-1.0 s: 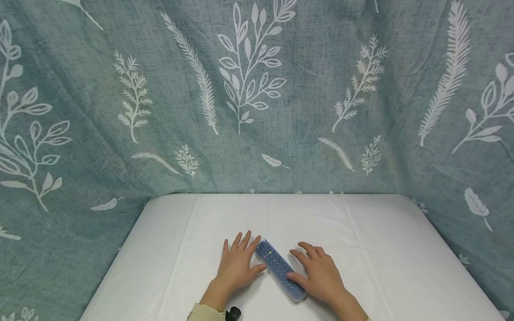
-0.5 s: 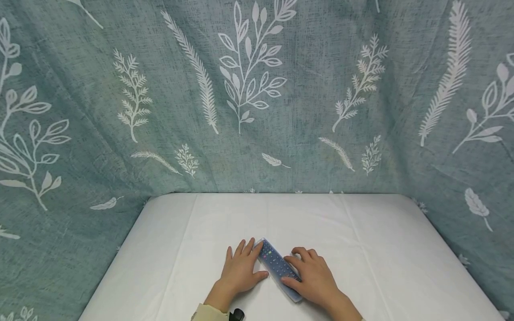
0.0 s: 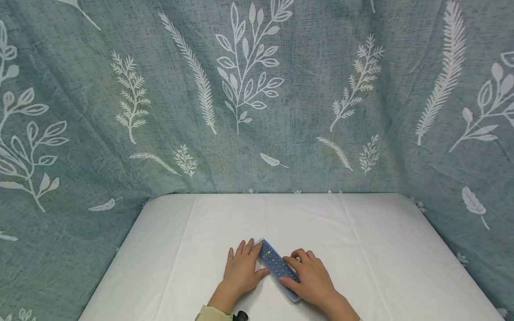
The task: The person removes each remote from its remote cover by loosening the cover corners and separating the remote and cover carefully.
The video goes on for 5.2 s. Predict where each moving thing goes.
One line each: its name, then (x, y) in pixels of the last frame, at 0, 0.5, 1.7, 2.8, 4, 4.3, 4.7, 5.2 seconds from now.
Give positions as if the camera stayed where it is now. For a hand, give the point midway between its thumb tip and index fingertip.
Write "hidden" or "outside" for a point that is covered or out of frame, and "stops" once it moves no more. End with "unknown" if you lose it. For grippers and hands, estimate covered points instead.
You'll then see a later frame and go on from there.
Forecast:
black remote control: (278, 269) (278, 269) (284, 265) (283, 253) (282, 245) (285, 242) (280, 243) (275, 253)
translucent blue silicone remote cover: (278, 269) (278, 269) (284, 265) (283, 253) (282, 245) (285, 242) (280, 243) (275, 254)
left hand: (271, 253) (272, 251) (277, 240) (282, 244) (274, 242) (271, 241) (277, 239) (277, 238)
right hand: (287, 265) (287, 265) (292, 257) (293, 245) (292, 243) (294, 239) (292, 242) (288, 250)

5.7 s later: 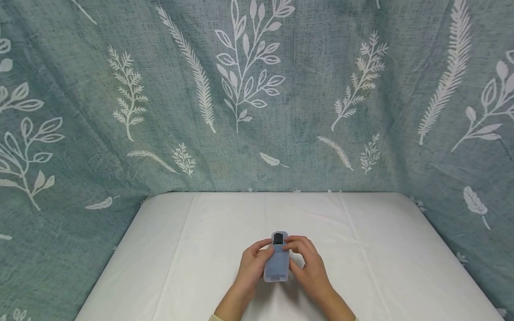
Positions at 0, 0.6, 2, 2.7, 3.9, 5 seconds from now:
left hand: (278, 240) (277, 239) (277, 232) (281, 223) (284, 225) (285, 225)
right hand: (290, 250) (297, 237) (286, 219) (287, 223) (287, 225) (291, 225)

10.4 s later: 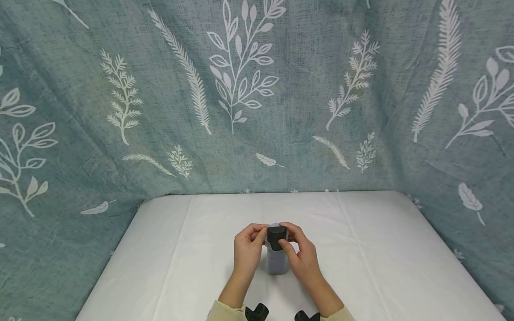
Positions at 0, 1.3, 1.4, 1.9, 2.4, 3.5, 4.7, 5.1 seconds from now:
left hand: (274, 226) (273, 235) (273, 236) (274, 240) (273, 241) (272, 243) (273, 246) (272, 251)
right hand: (285, 229) (285, 234) (285, 234) (288, 234) (290, 238) (291, 242) (291, 244) (291, 247)

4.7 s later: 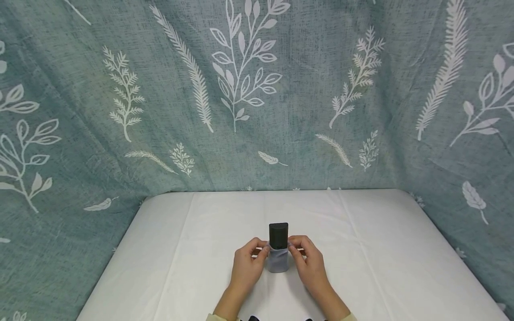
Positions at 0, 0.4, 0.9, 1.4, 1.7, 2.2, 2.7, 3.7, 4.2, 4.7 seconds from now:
black remote control: (278, 247) (278, 247) (278, 247) (278, 247) (279, 248) (279, 249) (279, 251) (280, 249) (281, 248) (290, 243)
left hand: (275, 245) (274, 249) (274, 250) (274, 252) (274, 254) (274, 256) (274, 257) (274, 257) (280, 260) (279, 251)
right hand: (293, 242) (293, 245) (294, 247) (293, 248) (294, 250) stops

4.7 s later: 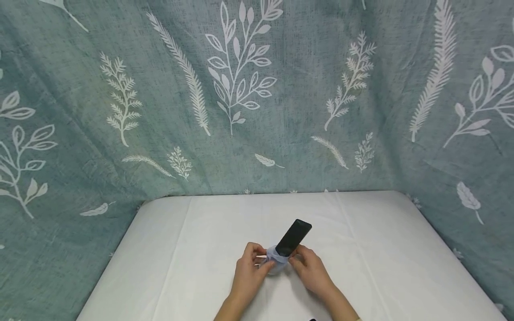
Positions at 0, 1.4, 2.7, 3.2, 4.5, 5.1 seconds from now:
black remote control: (287, 245) (275, 242) (280, 249) (281, 250) stops
translucent blue silicone remote cover: (276, 259) (259, 244) (263, 246) (264, 248) (266, 252) (265, 253)
left hand: (276, 254) (264, 246) (270, 248) (270, 240) (271, 247) (268, 248)
right hand: (294, 254) (293, 232) (298, 241) (299, 242) (302, 245) (304, 247)

